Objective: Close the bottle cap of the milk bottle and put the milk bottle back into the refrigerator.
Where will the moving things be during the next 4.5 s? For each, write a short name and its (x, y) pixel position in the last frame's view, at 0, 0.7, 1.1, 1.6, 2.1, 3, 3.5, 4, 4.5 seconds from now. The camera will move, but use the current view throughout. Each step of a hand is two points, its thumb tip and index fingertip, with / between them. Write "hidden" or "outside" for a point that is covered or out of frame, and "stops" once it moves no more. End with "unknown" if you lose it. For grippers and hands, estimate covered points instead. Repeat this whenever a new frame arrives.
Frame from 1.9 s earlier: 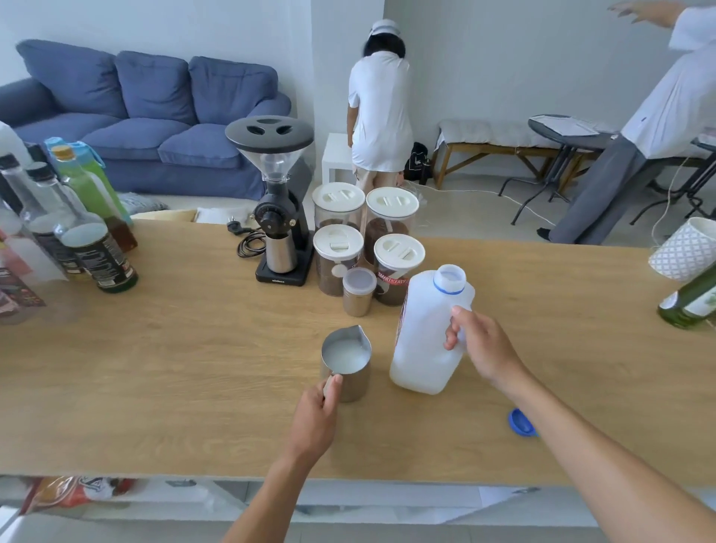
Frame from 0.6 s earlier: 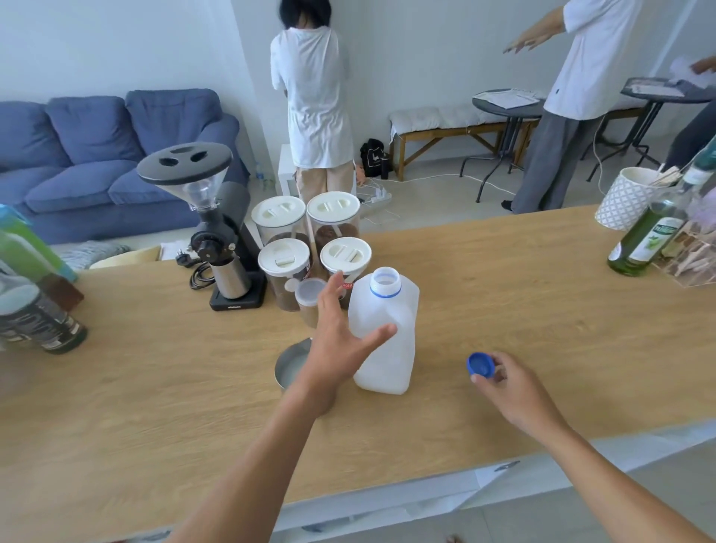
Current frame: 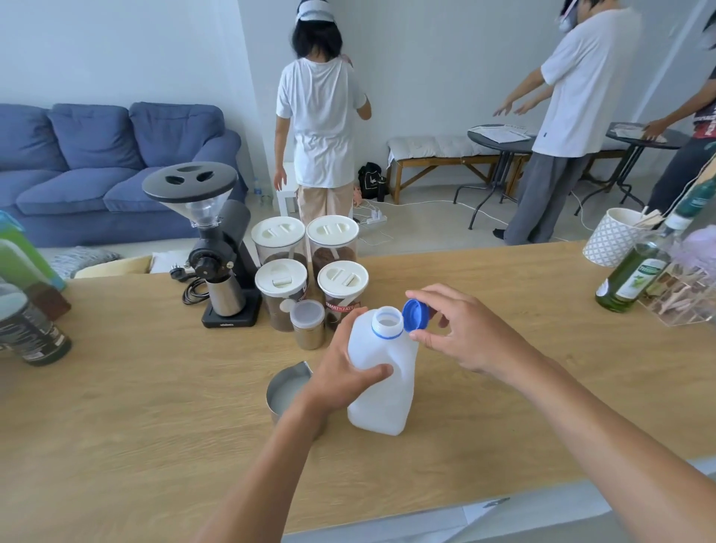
white plastic milk bottle: (384, 373) (383, 386) (382, 385) (382, 388) (385, 389) outside hidden hidden hidden
blue bottle cap: (415, 315) (388, 329) (385, 330) (388, 332) (389, 332) outside hidden hidden hidden
left hand: (389, 371)/(370, 313) (391, 377)/(373, 317) (393, 381)/(369, 319) (395, 383)/(371, 321) (394, 386)/(372, 322) outside unknown
right hand: (410, 330)/(404, 293) (391, 339)/(361, 312) (370, 344)/(369, 306) (371, 341)/(391, 321) (380, 347)/(385, 322) outside unknown

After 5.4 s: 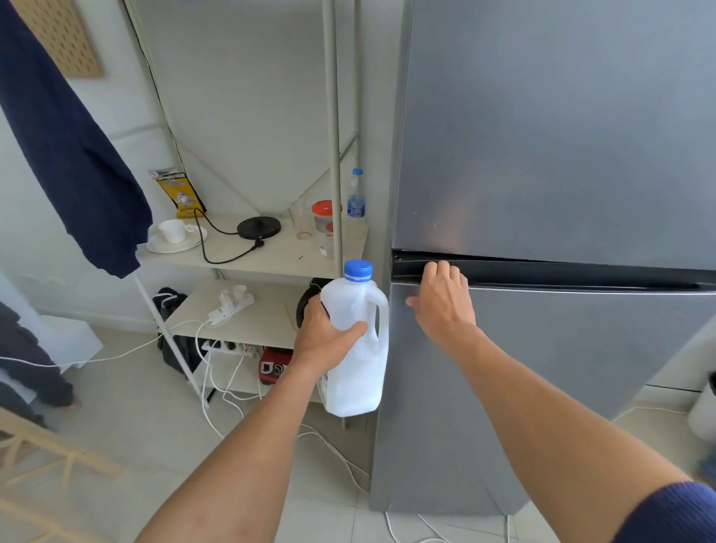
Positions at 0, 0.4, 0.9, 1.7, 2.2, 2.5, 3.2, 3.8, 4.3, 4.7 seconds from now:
white plastic milk bottle: (356, 344) (356, 396) (463, 491) outside outside outside (482, 487) (530, 506) (539, 539) outside
blue bottle cap: (358, 270) (368, 308) (498, 385) (671, 519) (618, 541) (550, 501) (473, 464) (518, 487) (541, 524) (531, 530)
grey lower refrigerator door: (509, 386) (530, 439) outside outside outside stops
left hand: (363, 324)/(334, 300) (370, 376)/(341, 345) (494, 482)/(449, 413) outside/(581, 527) outside/(546, 538) outside/(501, 508) (475, 505)/(476, 456) (522, 517)/(513, 468) outside/(537, 494) outside/(521, 502)
right hand: (415, 294)/(430, 279) (461, 378)/(480, 371) outside outside outside outside (500, 506)/(498, 497) (563, 517)/(563, 508) (565, 527)/(569, 493) (558, 519)/(561, 487)

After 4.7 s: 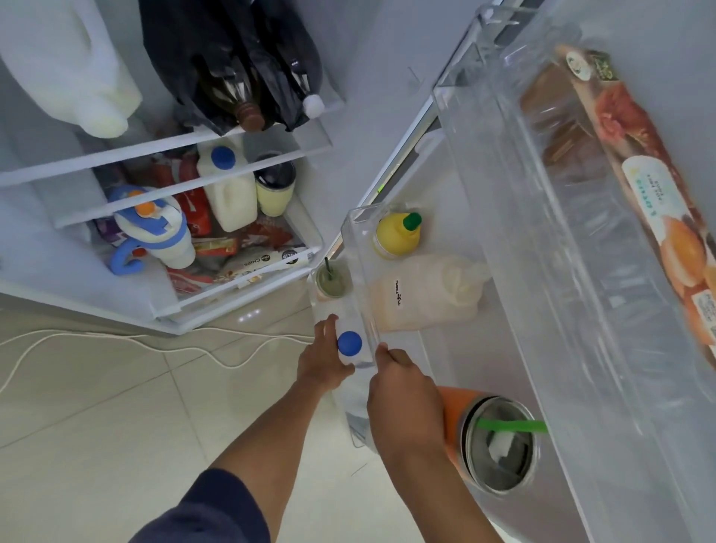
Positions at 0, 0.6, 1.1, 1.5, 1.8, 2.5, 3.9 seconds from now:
grey lower refrigerator door: (543, 319) (543, 319) (543, 319) (543, 319) (543, 319) (463, 355) (291, 166)
left hand: (358, 367)/(335, 318) (355, 363)/(339, 317) (320, 372)/(306, 353) (352, 436)/(366, 435) outside/(546, 466) outside unknown
right hand: (385, 380)/(381, 330) (381, 385)/(373, 341) (354, 386)/(355, 374) outside unknown

